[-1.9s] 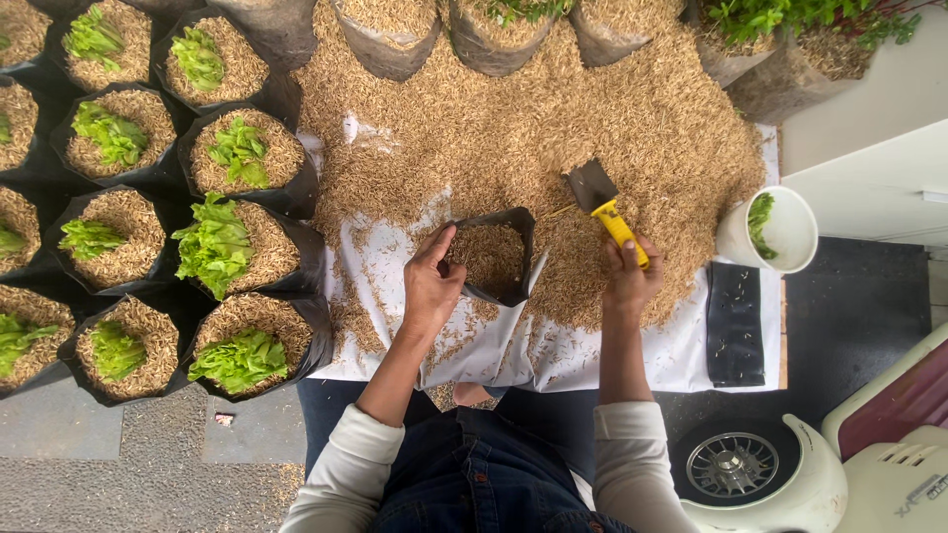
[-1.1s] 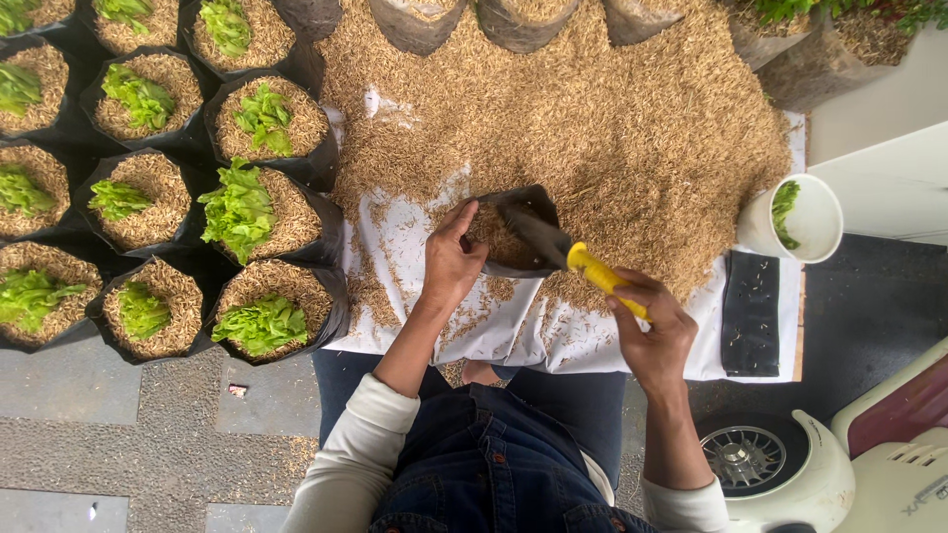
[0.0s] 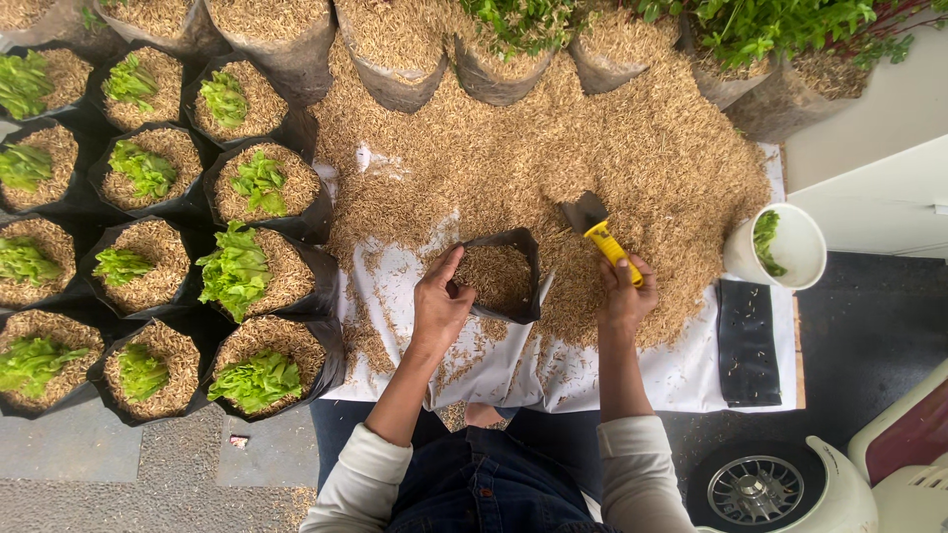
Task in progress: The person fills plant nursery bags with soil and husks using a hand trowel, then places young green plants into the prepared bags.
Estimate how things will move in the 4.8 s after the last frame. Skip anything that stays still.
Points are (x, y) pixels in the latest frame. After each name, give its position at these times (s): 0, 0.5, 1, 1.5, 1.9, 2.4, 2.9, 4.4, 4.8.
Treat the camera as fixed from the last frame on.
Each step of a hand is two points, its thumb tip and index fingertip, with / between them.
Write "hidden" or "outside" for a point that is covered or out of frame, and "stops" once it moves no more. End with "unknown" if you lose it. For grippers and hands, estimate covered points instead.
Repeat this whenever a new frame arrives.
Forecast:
hand trowel with yellow handle: (595, 228) (623, 285) (563, 300) (597, 284) (584, 225) (631, 256) (563, 310) (581, 278) (659, 274)
left hand: (464, 292)/(463, 252) (464, 289)/(460, 250) (463, 289)/(463, 246) (466, 291)/(464, 248) (464, 291)/(463, 248) (466, 288)/(465, 246) (468, 287)/(467, 245) (462, 286)/(471, 266) (471, 286)/(479, 273)
right hand: (625, 260)/(633, 258) (674, 326)/(683, 320) (600, 341)/(601, 339) (637, 311)/(643, 308) (608, 254)/(619, 251) (673, 295)/(685, 291) (604, 360)/(609, 365) (629, 312)/(630, 307) (692, 308)/(696, 305)

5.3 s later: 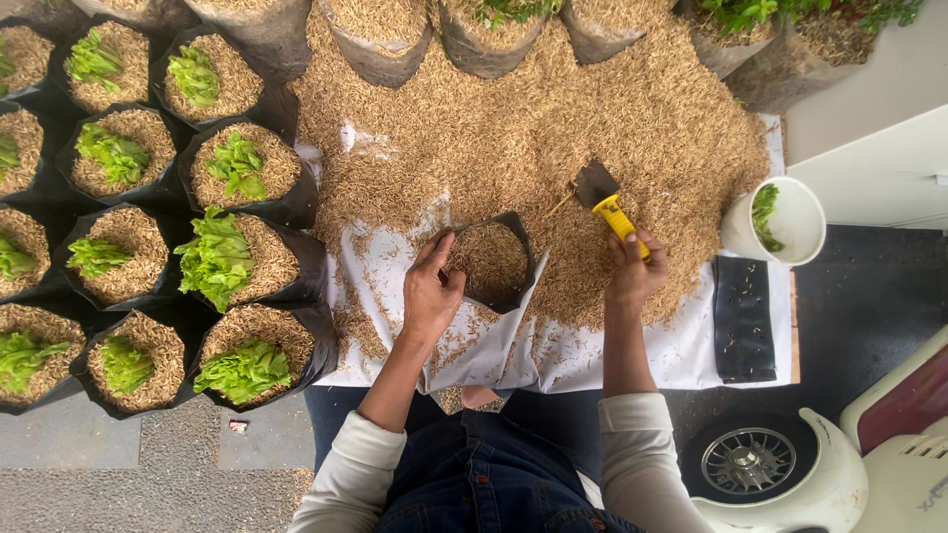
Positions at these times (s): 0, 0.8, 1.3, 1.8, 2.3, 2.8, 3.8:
hand trowel with yellow handle: (606, 204) (568, 280) (616, 272) (598, 228) (617, 220) (574, 286) (608, 274)
left hand: (452, 270)/(452, 233) (462, 272)/(457, 231) (457, 278)/(455, 234) (457, 277)/(454, 233) (454, 275)/(451, 235) (450, 279)/(455, 250) (412, 263)/(417, 251)
right hand: (633, 235)/(640, 232) (619, 322)/(621, 322) (667, 318)/(670, 316) (631, 260)/(640, 256) (653, 259)/(660, 257) (619, 335)/(622, 336) (643, 313)/(649, 306)

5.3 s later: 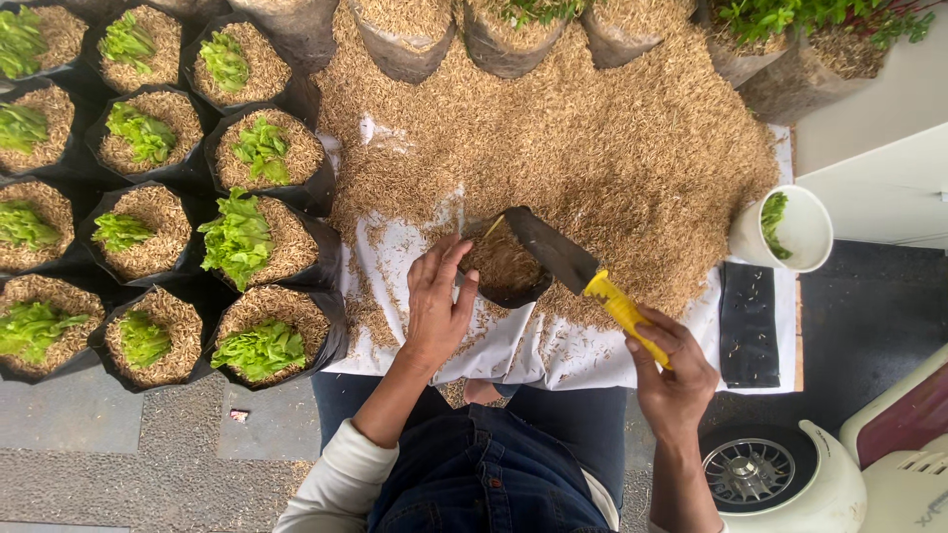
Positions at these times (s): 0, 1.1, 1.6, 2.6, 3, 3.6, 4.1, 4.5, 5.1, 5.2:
hand trowel with yellow handle: (594, 281) (578, 213) (630, 250) (583, 289) (563, 288) (582, 263) (583, 201) (637, 257) (582, 282) (613, 280)
left hand: (473, 272)/(470, 241) (557, 274)/(522, 248) (469, 256)/(461, 227) (479, 263)/(490, 252) (497, 261)/(487, 251) (469, 265)/(462, 247) (469, 264)/(465, 254) (466, 260)/(463, 252) (510, 276)/(502, 269) (496, 269)/(494, 262)
right hand: (635, 339)/(637, 330) (602, 245)/(611, 238) (670, 292)/(679, 282) (628, 340)/(625, 333) (607, 331)/(600, 327) (618, 294)/(621, 287) (604, 235)/(615, 229) (679, 301)/(688, 292) (624, 331)/(622, 323) (660, 330)/(665, 320)

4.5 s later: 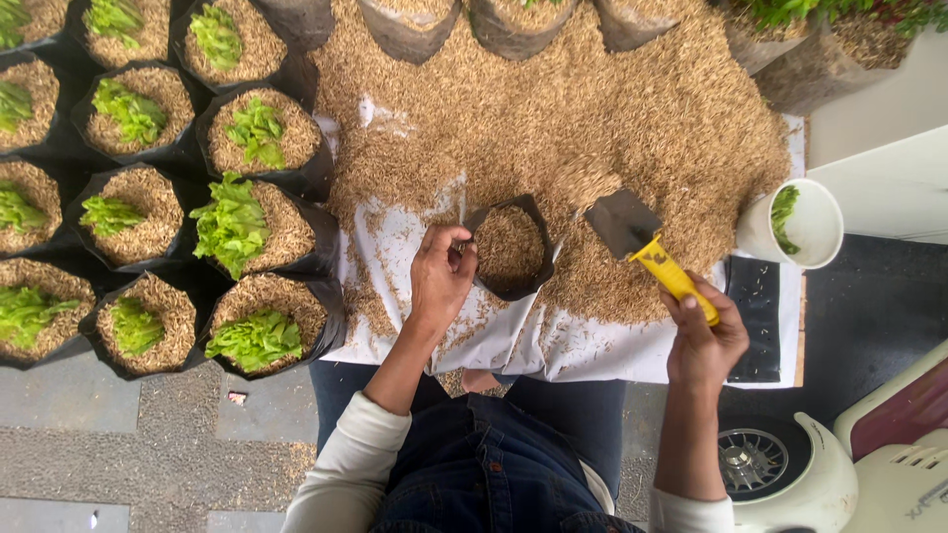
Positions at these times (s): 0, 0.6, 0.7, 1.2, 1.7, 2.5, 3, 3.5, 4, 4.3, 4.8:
hand trowel with yellow handle: (646, 249) (590, 274) (622, 273) (644, 219) (613, 173) (631, 254) (588, 270) (616, 266) (612, 250) (601, 196) (632, 204)
left hand: (470, 248)/(466, 239) (515, 266)/(506, 258) (500, 258)/(498, 251) (487, 254)/(485, 249) (481, 257)/(482, 246) (491, 245)/(482, 215) (511, 262)/(503, 251) (529, 268)/(508, 253) (496, 251)/(491, 237) (495, 251)/(490, 235) (488, 246)/(482, 228)
right hand: (687, 295)/(698, 286) (632, 326)/(630, 318) (668, 326)/(675, 316) (658, 257)/(669, 248) (637, 207)/(646, 202) (681, 297)/(690, 286) (635, 324)/(633, 319) (662, 319)/(664, 313) (638, 285)/(645, 276) (618, 231)/(628, 223) (658, 244)/(667, 237)

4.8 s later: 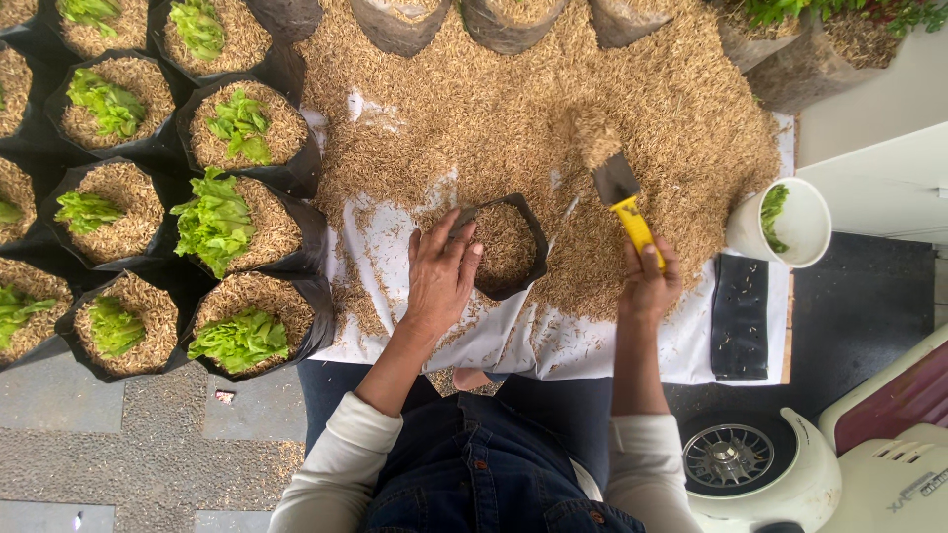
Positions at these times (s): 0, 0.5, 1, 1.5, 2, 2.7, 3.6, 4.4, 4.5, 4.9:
hand trowel with yellow handle: (624, 203) (593, 276) (591, 276) (620, 276) (590, 226) (620, 201) (590, 273) (631, 281) (650, 269) (590, 236)
left hand: (479, 246)/(473, 227) (481, 248)/(475, 228) (533, 280)/(510, 253) (500, 259)/(491, 245) (487, 257)/(487, 246) (472, 251)/(476, 235) (524, 283)/(498, 260) (493, 258)/(485, 242) (472, 250)/(470, 235) (481, 256)/(474, 234)
right hand: (649, 244)/(659, 236) (639, 326)/(642, 318) (631, 330)/(631, 326) (666, 328)/(674, 317) (609, 264)/(618, 256) (644, 240)/(659, 229) (629, 325)/(630, 316) (669, 336)/(678, 330) (683, 324)/(695, 313) (611, 270)/(622, 262)

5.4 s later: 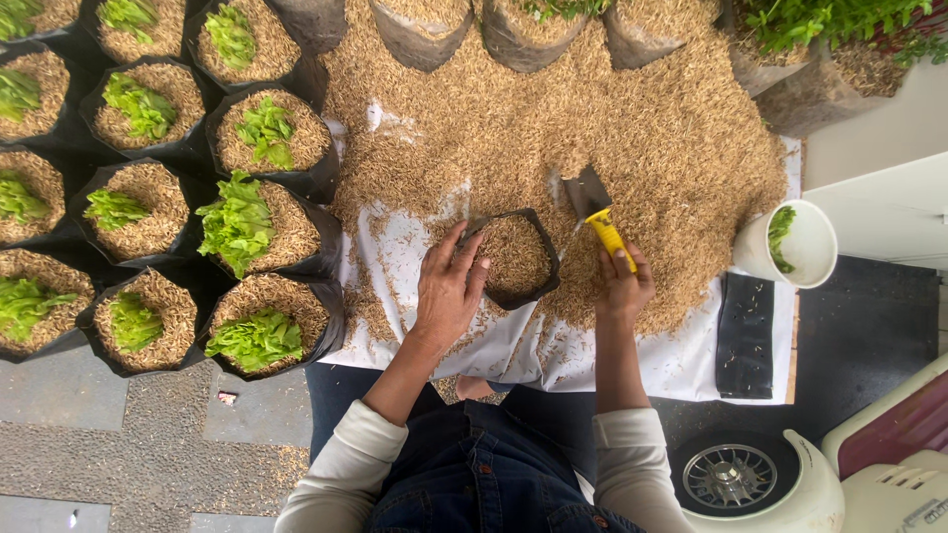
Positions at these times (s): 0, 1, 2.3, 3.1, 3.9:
hand trowel with yellow handle: (598, 215) (593, 286) (607, 201) (599, 290) (600, 315)
left hand: (485, 259)/(481, 236) (530, 292)/(512, 269) (497, 268)/(491, 252) (489, 267)/(485, 247) (529, 295)/(509, 274)
right hand: (619, 251)/(630, 245) (631, 337)/(633, 331) (625, 233)/(635, 228) (641, 340)/(642, 334) (640, 366)/(639, 363)

